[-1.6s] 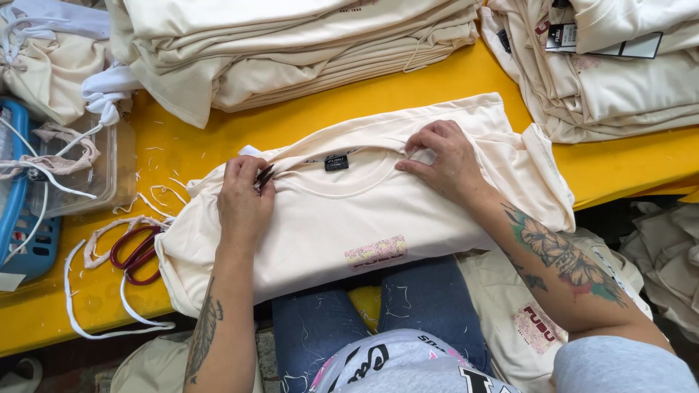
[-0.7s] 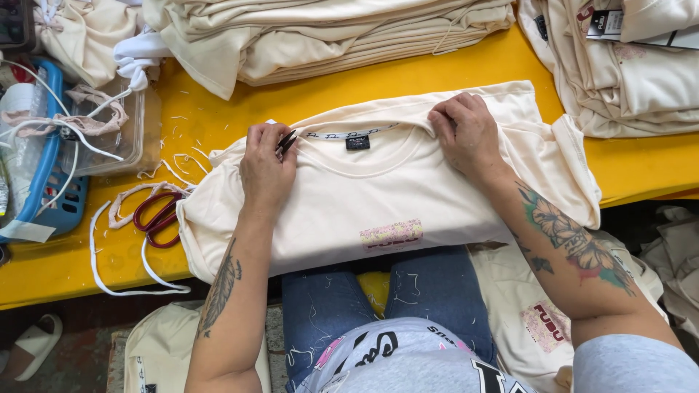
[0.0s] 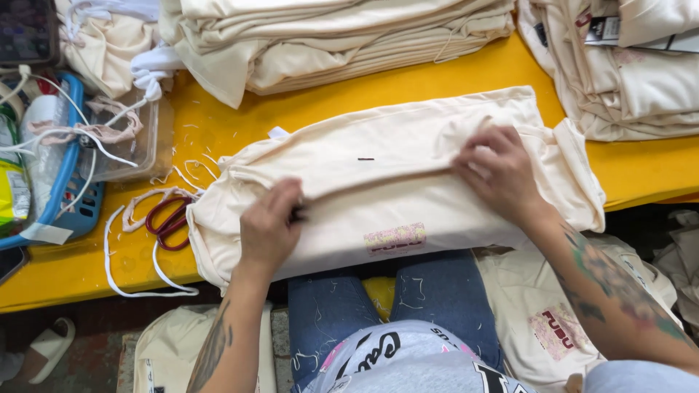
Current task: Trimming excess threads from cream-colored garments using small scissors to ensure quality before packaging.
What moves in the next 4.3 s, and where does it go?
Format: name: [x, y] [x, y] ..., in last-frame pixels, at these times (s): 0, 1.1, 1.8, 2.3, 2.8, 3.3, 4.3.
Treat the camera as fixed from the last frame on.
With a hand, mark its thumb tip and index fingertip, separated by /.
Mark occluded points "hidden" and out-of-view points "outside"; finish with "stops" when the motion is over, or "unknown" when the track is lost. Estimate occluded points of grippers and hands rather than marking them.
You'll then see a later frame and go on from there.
cream FUBU T-shirt: [388, 188] [383, 190] [378, 192] [381, 190] [385, 187] [386, 187] [380, 202]
small pink thread snips: [297, 210] [301, 262] [295, 230] [296, 228] [303, 225] [301, 220] [158, 294]
left hand: [300, 205]/[304, 194] [286, 264]/[302, 232] [308, 237]/[300, 208] [291, 236]/[294, 210] [293, 232]/[301, 213] [291, 229]/[300, 211] [179, 281]/[177, 279]
right hand: [453, 161]/[460, 161] [461, 195]/[455, 187] [380, 218]/[374, 202] [318, 243]/[310, 231] [318, 244]/[311, 233] [317, 246]/[311, 234] [568, 241]/[560, 259]

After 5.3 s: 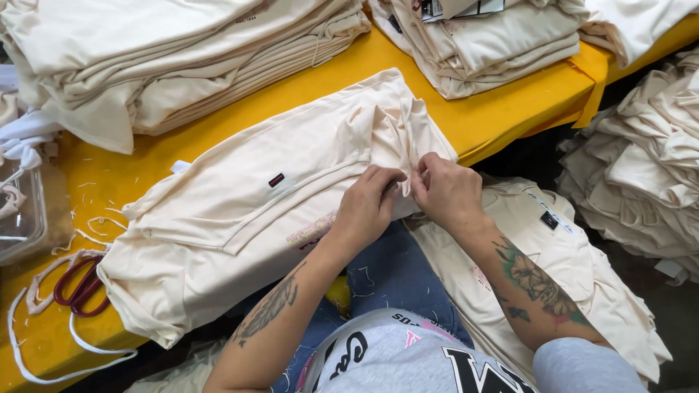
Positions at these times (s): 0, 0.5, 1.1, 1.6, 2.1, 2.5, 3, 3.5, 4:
cream FUBU T-shirt: [284, 202] [288, 205] [288, 202] [285, 207] [287, 210] [301, 201] [298, 202] [291, 207] [288, 210]
small pink thread snips: [313, 254] [416, 207] [264, 290] [146, 355] [132, 363] [222, 312] [230, 309] [195, 331] [168, 312]
left hand: [395, 187]/[403, 179] [411, 187]/[417, 189] [256, 257]/[242, 248] [168, 330]/[165, 330] [160, 335]/[145, 329] [238, 303]/[213, 290] [239, 302]/[221, 284] [223, 315]/[180, 302] [184, 288]/[178, 276]
right hand: [413, 174]/[425, 174] [474, 156]/[471, 154] [482, 169]/[470, 157] [437, 201]/[452, 178] [435, 202]/[441, 183] [434, 198]/[437, 178] [428, 199]/[432, 175] [420, 198]/[427, 175] [417, 189]/[421, 172]

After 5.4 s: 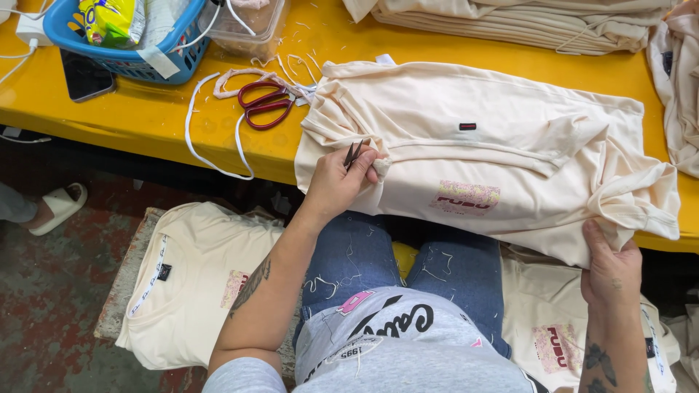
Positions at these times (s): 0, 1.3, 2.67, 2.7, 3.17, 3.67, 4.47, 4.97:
cream FUBU T-shirt: [475, 158] outside [279, 240] stops
cream FUBU T-shirt: [557, 327] hidden [582, 337] [582, 336] [552, 296] [546, 160] [465, 69] [477, 81]
small pink thread snips: [352, 156] hidden [424, 285] [431, 286] [491, 239] hidden hidden [305, 115]
left hand: [371, 152]/[385, 157] outside [425, 291]/[437, 274] [430, 292]/[445, 272] [515, 258]/[528, 241] [417, 18]/[397, 9] [337, 72]/[347, 59] [318, 116]/[318, 107]
right hand: [589, 221]/[598, 210] [178, 181]/[181, 172] [626, 265]/[616, 276] [626, 265]/[616, 276] [516, 349]/[528, 330] [605, 297]/[606, 267] [590, 131]/[590, 121] [592, 141]/[604, 144]

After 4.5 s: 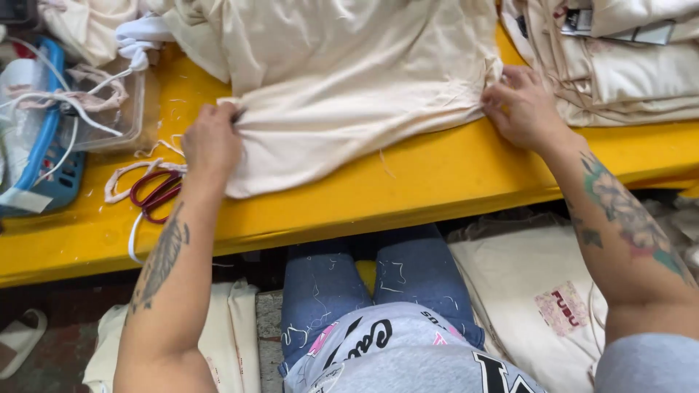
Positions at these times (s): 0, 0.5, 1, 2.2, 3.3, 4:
cream FUBU T-shirt: [355, 87] [369, 93] [370, 88] [362, 40] [360, 60] [351, 61]
small pink thread snips: hidden [218, 181] [209, 173] [163, 157] [171, 129] [171, 129]
red-handled scissors: [159, 193] [159, 193] [159, 193] [159, 193] [174, 190] [130, 185]
left hand: [233, 131]/[239, 114] [226, 181]/[226, 171] [224, 173]/[217, 168] [190, 136]/[192, 126] [184, 200]/[171, 180] [114, 186]/[111, 178]
right hand: [486, 111]/[483, 101] [491, 119]/[503, 118] [562, 73]/[546, 73] [515, 27]/[501, 36] [338, 116]/[336, 125] [273, 163]/[276, 156]

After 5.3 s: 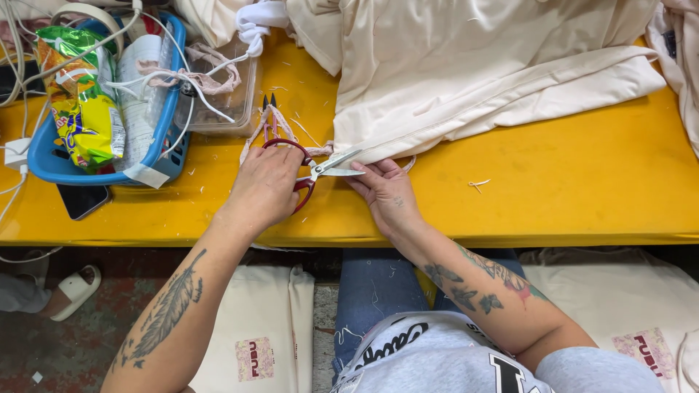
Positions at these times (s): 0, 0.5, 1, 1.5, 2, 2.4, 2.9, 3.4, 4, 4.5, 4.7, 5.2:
red-handled scissors: [309, 172] [307, 171] [306, 167] [307, 166] [308, 166] [307, 168] [306, 168] [301, 168] [308, 161] [307, 159] [308, 160] [319, 154]
left hand: [290, 194]/[297, 164] [288, 191]/[297, 161] [288, 187]/[298, 157] [285, 188]/[294, 163] [286, 187]/[297, 160] [285, 189]/[294, 163] [284, 190]/[291, 168] [281, 190]/[282, 175] [287, 182]/[294, 160] [286, 183]/[291, 164] [285, 183]/[290, 165] [295, 173]/[305, 152]
right hand: [351, 166]/[358, 152] [347, 168]/[356, 154] [346, 165]/[354, 152] [340, 168]/[347, 156] [341, 170]/[347, 158] [341, 169]/[348, 156] [340, 169]/[348, 158] [358, 152]/[362, 146] [349, 162]/[355, 153] [356, 153]/[360, 145] [368, 147]/[375, 140] [360, 157]/[366, 148]

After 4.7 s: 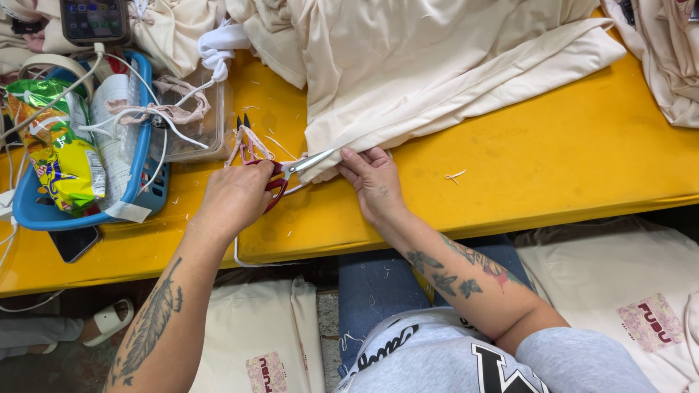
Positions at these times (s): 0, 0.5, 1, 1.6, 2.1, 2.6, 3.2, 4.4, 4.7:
cream FUBU T-shirt: [439, 63] [437, 62] [440, 59] [439, 61] [437, 60] [438, 57] [440, 57] [398, 45] [393, 38]
red-handled scissors: [286, 170] [297, 163] [297, 165] [306, 157] [314, 156] [314, 154] [327, 147] [266, 159] [206, 159]
left hand: [266, 196]/[268, 178] [274, 185]/[281, 164] [276, 186]/[276, 173] [283, 177]/[287, 159] [299, 176]/[293, 161] [295, 177]/[293, 163] [310, 172]/[311, 150] [275, 173]/[266, 166] [219, 165]/[202, 168]
right hand: [341, 151]/[347, 143] [334, 161]/[340, 152] [335, 155]/[341, 148] [350, 151]/[356, 144] [347, 154]/[352, 146] [367, 137]/[373, 128] [364, 140]/[371, 130] [506, 73]/[502, 67] [551, 70]/[545, 56]

